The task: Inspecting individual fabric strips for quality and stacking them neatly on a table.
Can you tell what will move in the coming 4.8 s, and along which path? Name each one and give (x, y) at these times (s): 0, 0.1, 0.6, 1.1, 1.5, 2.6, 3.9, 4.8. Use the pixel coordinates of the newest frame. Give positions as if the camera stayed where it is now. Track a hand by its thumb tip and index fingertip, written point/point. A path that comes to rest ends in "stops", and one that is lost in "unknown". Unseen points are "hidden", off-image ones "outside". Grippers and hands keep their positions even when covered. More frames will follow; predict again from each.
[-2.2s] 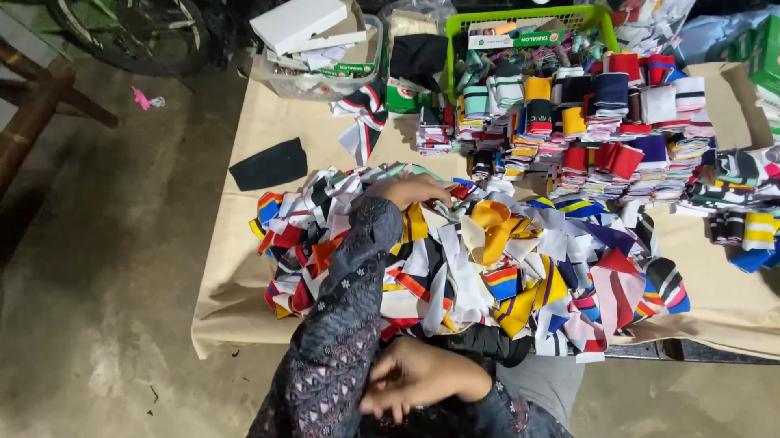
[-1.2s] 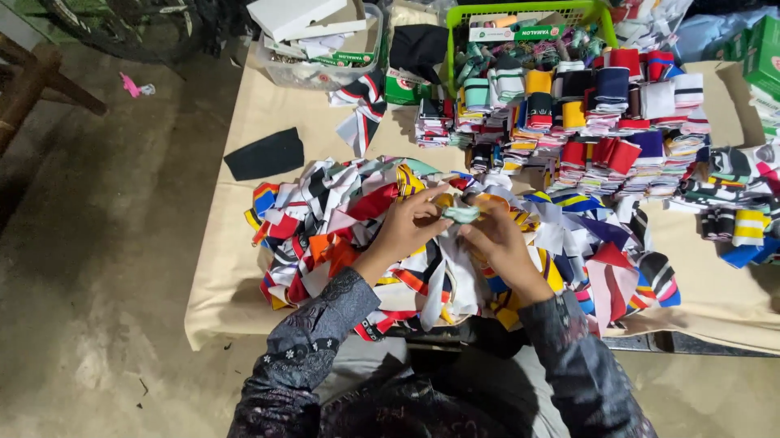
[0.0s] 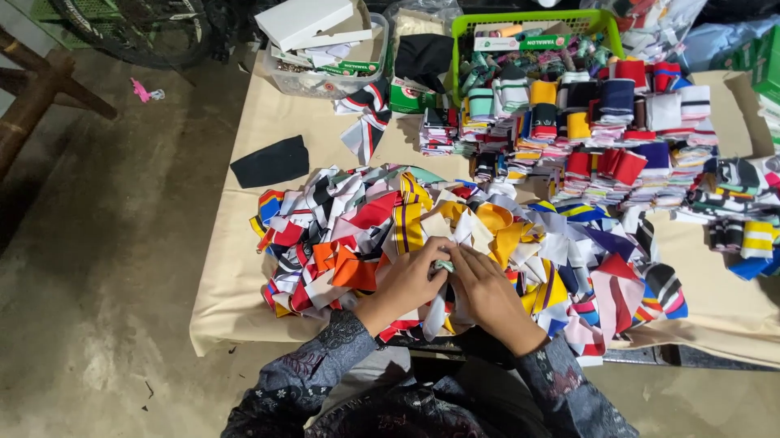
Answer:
white fabric strip with green stripes: (444, 265) (446, 268) (454, 272) (454, 281) (452, 285) (463, 298) (445, 296) (450, 300)
left hand: (445, 272)/(453, 247) (448, 273)/(459, 253) (451, 269)/(455, 260) (447, 270)/(454, 258) (446, 272)/(455, 260) (445, 288)/(456, 276) (440, 283)/(442, 280) (440, 297)/(441, 292)
right hand: (453, 276)/(448, 247) (455, 277)/(449, 251) (462, 273)/(461, 270) (455, 281)/(457, 281) (465, 275)/(454, 280) (459, 282)/(452, 289) (444, 300)/(439, 292) (455, 300)/(448, 295)

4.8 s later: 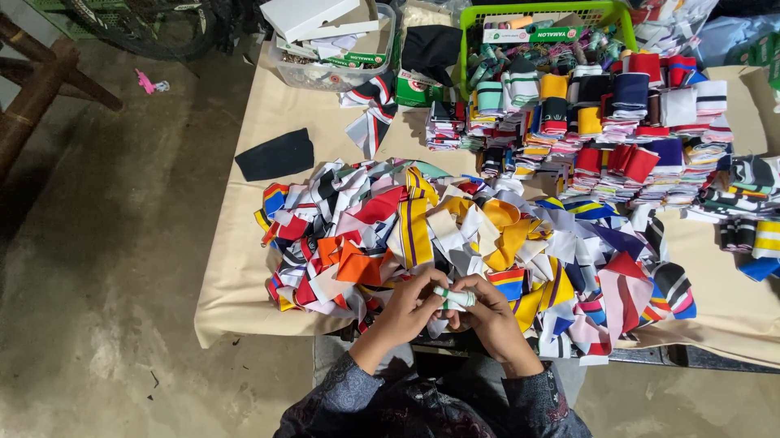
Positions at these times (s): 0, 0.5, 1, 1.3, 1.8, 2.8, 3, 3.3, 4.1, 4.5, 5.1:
white fabric strip with green stripes: (455, 298) (454, 297) (453, 293) (451, 296) (460, 293) (445, 300) (446, 294) (451, 292) (433, 200) (429, 210) (436, 201)
left hand: (445, 295)/(446, 290) (443, 293)/(448, 289) (436, 293)/(442, 283) (440, 292)/(444, 297) (446, 299)/(450, 290) (444, 310)/(443, 298) (451, 300)/(444, 279) (444, 298)/(442, 292) (421, 203)/(426, 186) (422, 211)/(426, 195) (428, 205)/(430, 182)
right hand: (460, 298)/(453, 293) (459, 295)/(448, 296) (460, 298)/(448, 288) (452, 302)/(442, 296) (465, 285)/(458, 282) (452, 295)/(447, 290) (452, 294)/(446, 287) (454, 289)/(449, 281) (493, 245)/(490, 243) stops

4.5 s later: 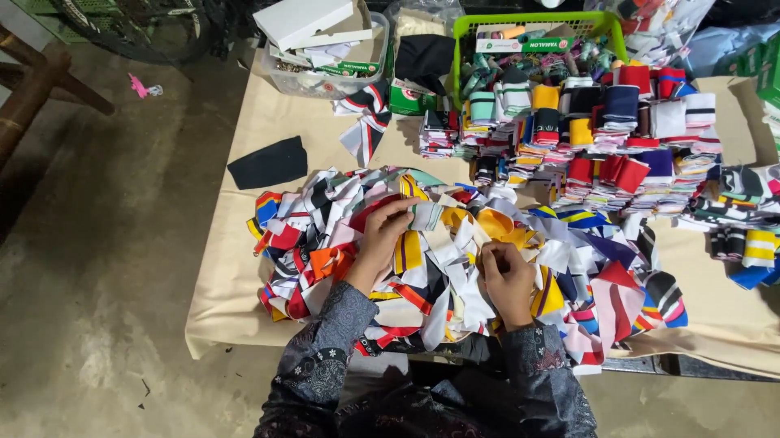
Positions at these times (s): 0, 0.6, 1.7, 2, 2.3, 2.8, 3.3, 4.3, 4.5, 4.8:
white fabric strip with green stripes: (425, 215) (432, 206) (475, 268) (477, 300) (461, 291) (461, 291) (470, 292) (460, 162) stops
left hand: (418, 216)/(422, 200) (424, 211)/(426, 187) (467, 257)/(483, 245) (468, 296)/(474, 272) (455, 287)/(459, 269) (461, 286)/(464, 281) (464, 289)/(468, 280) (458, 155)/(450, 151) (454, 160)/(445, 155) (449, 175)/(447, 164)
right hand: (489, 251)/(486, 248) (487, 251)/(484, 250) (471, 273)/(477, 272) (478, 289)/(481, 285) (467, 291)/(465, 284) (465, 296)/(459, 284) (477, 288)/(469, 281) (502, 272)/(500, 264) stops

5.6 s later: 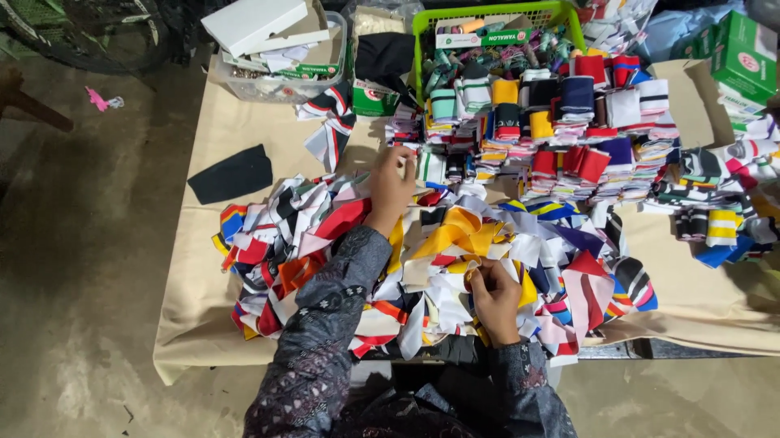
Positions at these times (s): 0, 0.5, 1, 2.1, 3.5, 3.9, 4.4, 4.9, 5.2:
pink and white fabric strip: hidden hidden hidden hidden (463, 263) (489, 291) (484, 331) (510, 341) (566, 322)
left hand: (411, 158)/(413, 152) (402, 126)/(410, 102) (393, 123)/(395, 113) (390, 113)/(396, 105) (390, 280)/(392, 269) (428, 300)/(426, 266) (443, 341)/(446, 338) (443, 387)/(464, 391) (437, 387)/(441, 386)
right hand: (477, 271)/(475, 263) (476, 276)/(475, 266) (476, 277)/(475, 270) (475, 278)/(474, 271) (536, 299)/(530, 291) (532, 316)/(535, 305) (527, 349)/(526, 327) (539, 345)/(542, 339) (605, 332)/(615, 318)

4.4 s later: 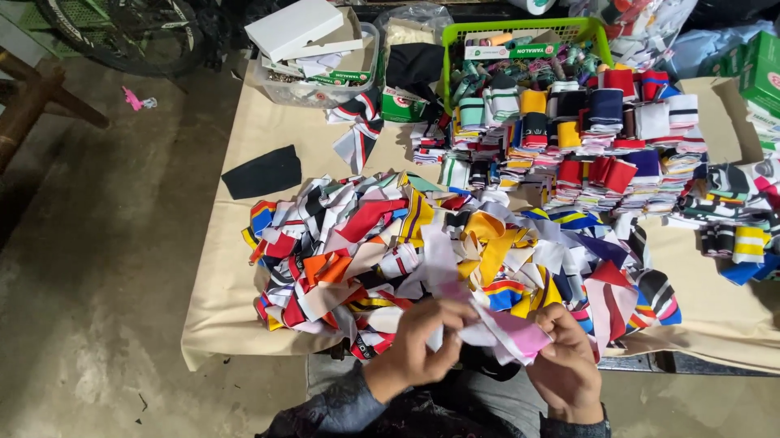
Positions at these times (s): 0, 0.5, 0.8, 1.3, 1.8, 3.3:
pink and white fabric strip: (502, 328) (527, 341) (584, 325) (508, 352) (455, 366) (467, 354)
left hand: (462, 335)/(464, 334) (457, 384)/(480, 388) (450, 387)/(454, 385) (474, 379)/(468, 335) (438, 341)/(447, 342) (437, 337)/(446, 313)
right hand: (544, 349)/(544, 327) (556, 346)/(559, 340) (625, 334)/(635, 321) (514, 340)/(511, 332) (462, 368)/(456, 354) (476, 382)/(465, 385)

